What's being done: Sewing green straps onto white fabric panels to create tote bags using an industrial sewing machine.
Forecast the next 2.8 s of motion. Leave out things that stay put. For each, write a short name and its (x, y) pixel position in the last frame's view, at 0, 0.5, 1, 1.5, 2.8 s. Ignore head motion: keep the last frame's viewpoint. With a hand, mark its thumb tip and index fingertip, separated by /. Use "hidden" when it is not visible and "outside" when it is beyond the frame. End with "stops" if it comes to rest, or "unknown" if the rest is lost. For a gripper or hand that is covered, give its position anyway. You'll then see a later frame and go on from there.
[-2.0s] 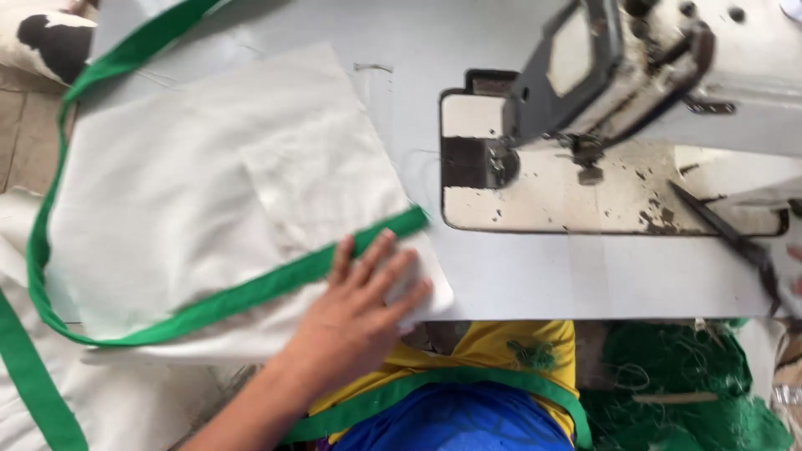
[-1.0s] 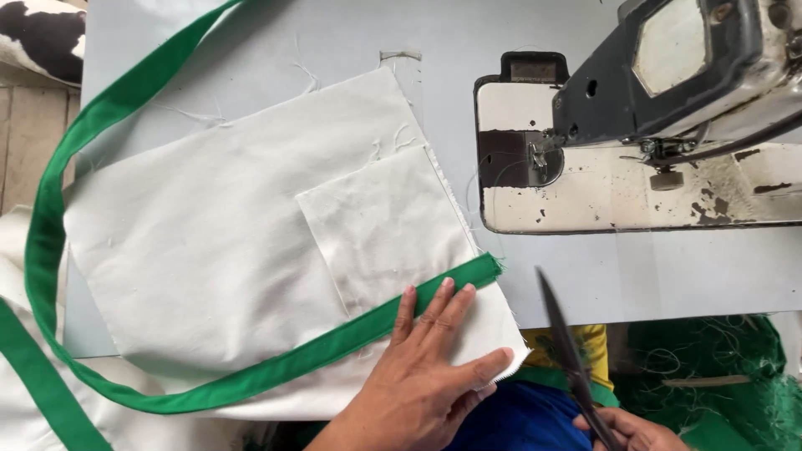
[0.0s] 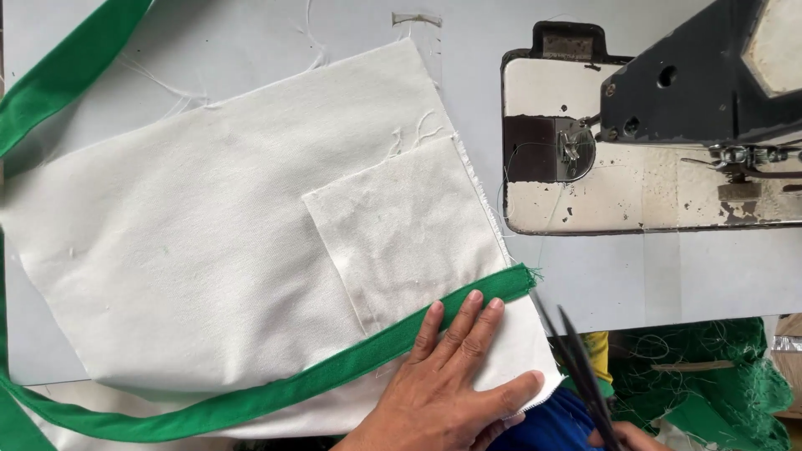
white fabric panel with pocket: (276, 238) (276, 237) (287, 231) (318, 228) (389, 243)
long green strap: (157, 426) (149, 414) (210, 398) (260, 385) outside
black tailor's scissors: (586, 388) (552, 363) (551, 370) (548, 370) (702, 198)
left hand: (512, 415)/(537, 383) (502, 430)/(526, 397) (503, 422)/(516, 392) (501, 412)/(517, 384) (543, 224)/(544, 151)
right hand: (569, 444)/(559, 404) (550, 436)/(539, 378) (540, 447)/(542, 410) outside/(545, 437) (697, 253)/(736, 214)

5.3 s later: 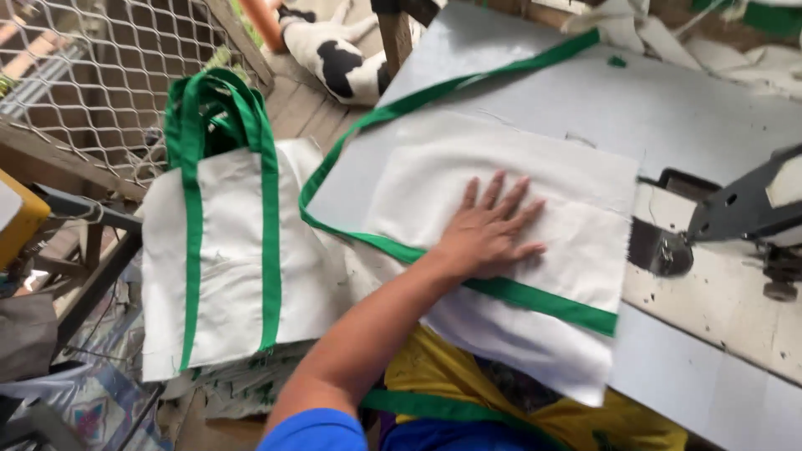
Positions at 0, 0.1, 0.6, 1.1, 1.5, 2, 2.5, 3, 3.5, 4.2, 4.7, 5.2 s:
white fabric panel with pocket: (508, 244) (515, 242) (511, 214) (512, 212) (522, 235) (522, 235) (506, 238) (487, 223) (509, 213) (511, 206) (509, 196) (525, 188)
long green strap: (308, 200) (308, 200) (311, 177) (262, 100) (227, 134) (253, 141) (318, 135) (505, 23) (512, 31) (519, 15) (542, 17) (572, 138)
left hand: (542, 252)/(539, 202) (543, 226)/(548, 181) (318, 158)/(311, 163) (252, 82)/(258, 72) (218, 112)/(215, 98) (237, 122)/(255, 120) (480, 245)/(488, 219) (479, 202)/(482, 198) (437, 244)/(435, 210) (494, 308)/(495, 241) (530, 296)/(538, 247) (526, 276)/(535, 250)
right hand: (721, 403)/(704, 358) (628, 379)/(619, 345) (467, 339)/(460, 265) (465, 283)/(458, 220) (406, 101)/(393, 85) (590, 133)/(581, 141) (577, 192)/(573, 167) (554, 273)/(570, 234) (512, 274)/(523, 236) (459, 292)/(512, 224) (579, 285)/(563, 278) (551, 320)/(546, 301)

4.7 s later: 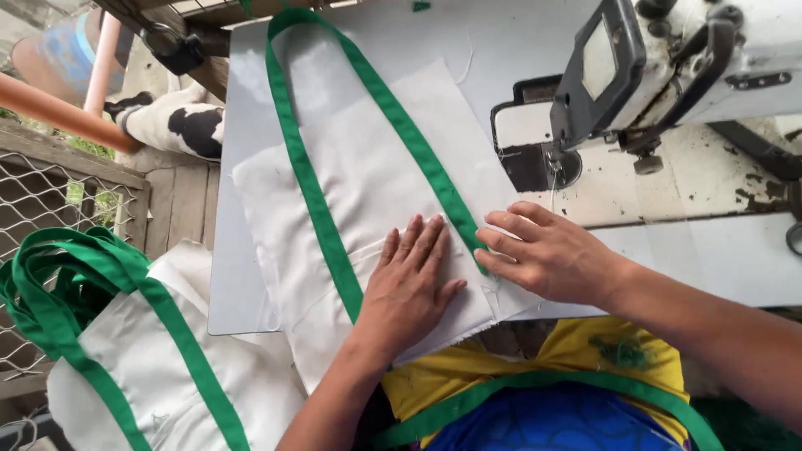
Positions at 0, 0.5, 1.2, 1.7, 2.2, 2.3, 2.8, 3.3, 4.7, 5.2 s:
white fabric panel with pocket: (376, 219) (388, 199) (390, 203) (405, 215) (404, 211) (398, 206) (399, 209) (392, 226) (514, 293) (505, 286)
long green strap: (294, 18) (406, 118) (415, 130) (328, 20) (324, 21) (326, 24) (324, 22) (437, 184) (505, 35) (506, 27)
left hand: (465, 284)/(447, 231) (452, 266)/(446, 235) (454, 267)/(449, 235) (434, 174)/(424, 144) (390, 81)/(385, 68) (390, 76)/(387, 66) (388, 85)/(388, 79) (415, 116)/(404, 108) (567, 212)/(538, 155) (566, 215)/(543, 159)
right hand: (498, 252)/(481, 254) (493, 298)/(479, 284) (506, 314)/(484, 300) (502, 316)/(488, 301) (502, 320)/(487, 305) (502, 317)/(488, 303) (499, 321)/(484, 304) (506, 326)/(486, 310) (608, 447)/(587, 416) (596, 437)/(580, 416)

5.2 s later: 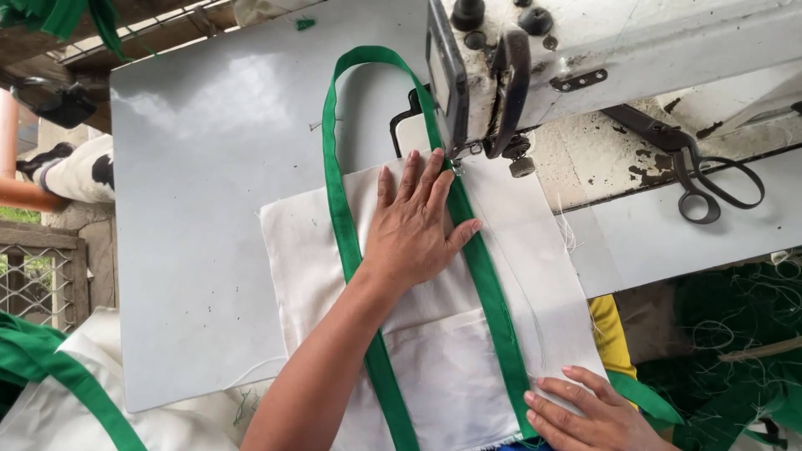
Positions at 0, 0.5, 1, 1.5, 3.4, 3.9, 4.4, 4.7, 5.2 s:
white fabric panel with pocket: (426, 307) (423, 307) (426, 308) (425, 287) (421, 299) (422, 286) (414, 281) (419, 291) (427, 298)
long green strap: (370, 54) (374, 58) (366, 64) (368, 50) (375, 60) (377, 47) (383, 50) (382, 83) (394, 92)
left hand: (476, 224)/(449, 170) (479, 229)/(453, 176) (476, 220)/(446, 171) (474, 223)/(448, 176) (478, 226)/(446, 187) (479, 223)/(447, 185) (470, 214)/(443, 167) (481, 218)/(450, 175) (498, 425)/(503, 400)
right hand: (545, 435)/(527, 417) (541, 442)/(525, 424) (542, 425)/(527, 410) (473, 193)/(481, 173) unknown

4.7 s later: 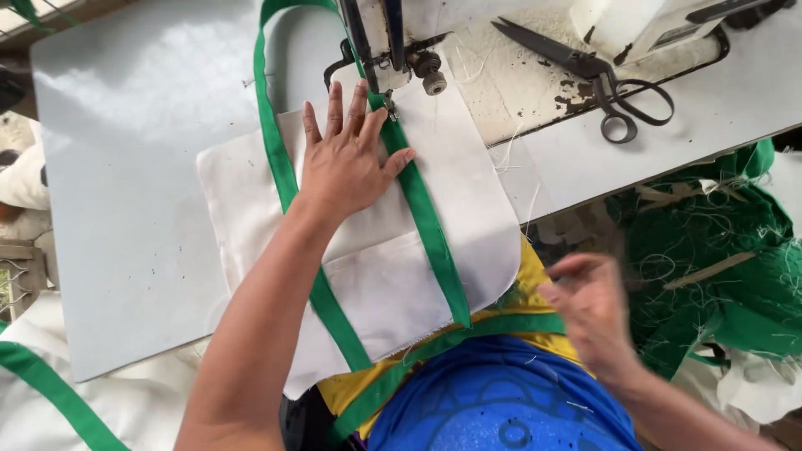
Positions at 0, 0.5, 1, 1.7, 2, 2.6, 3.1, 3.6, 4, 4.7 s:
white fabric panel with pocket: (363, 232) (366, 231) (378, 250) (378, 249) (376, 245) (371, 242) (370, 245) (369, 228) (360, 232) (346, 202)
long green strap: (288, 4) (299, 9) (398, 143) (403, 160) (302, 22) (396, 147) (390, 143) (395, 136) (397, 142) (388, 143)
left hand: (411, 147)/(382, 112) (449, 351)/(456, 331) (448, 333)/(449, 318) (464, 339)/(448, 319) (466, 345)/(456, 324) (470, 349)/(455, 329) (393, 304)/(382, 254) (425, 236)/(411, 222) (431, 239)/(416, 216) (427, 235)/(410, 209)
right hand: (548, 278)/(564, 254) (514, 320)/(517, 307) (484, 361)/(477, 352) (489, 363)/(478, 351) (490, 351)/(473, 340) (487, 348)/(468, 342) (488, 352)/(460, 344) (483, 349)/(460, 339) (481, 343)/(462, 338) (471, 340)/(450, 325)

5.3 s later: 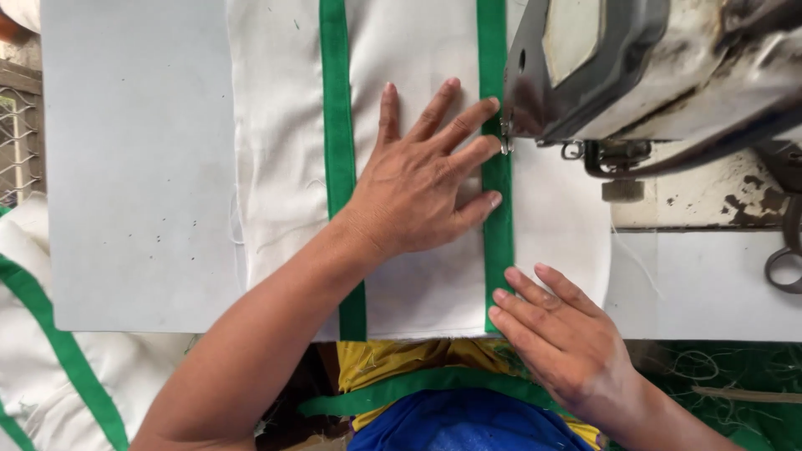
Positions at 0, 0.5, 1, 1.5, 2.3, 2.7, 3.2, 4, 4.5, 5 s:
white fabric panel with pocket: (420, 138) (422, 110) (409, 111) (408, 59) outside outside (310, 195) (326, 207) (337, 207) (552, 279)
long green strap: (491, 63) (502, 53) (500, 64) outside outside outside (48, 77) (178, 133) outside outside
left hand: (496, 198)/(491, 153) (501, 144)/(492, 110) (481, 263)/(499, 251) (476, 213)/(499, 208) (471, 153)/(494, 152) (477, 139)/(502, 137) (483, 213)/(497, 156) (479, 192)/(500, 152) (437, 158)/(439, 115) (489, 240)/(482, 210)
right hand: (509, 334)/(491, 311) (509, 268)/(497, 252) (500, 324)/(506, 259) (494, 290)/(510, 212) (515, 243)/(529, 198) (525, 227)/(544, 187) (550, 229)/(566, 190) (481, 331)/(489, 285) (425, 366)/(451, 301) (609, 266)/(643, 212)

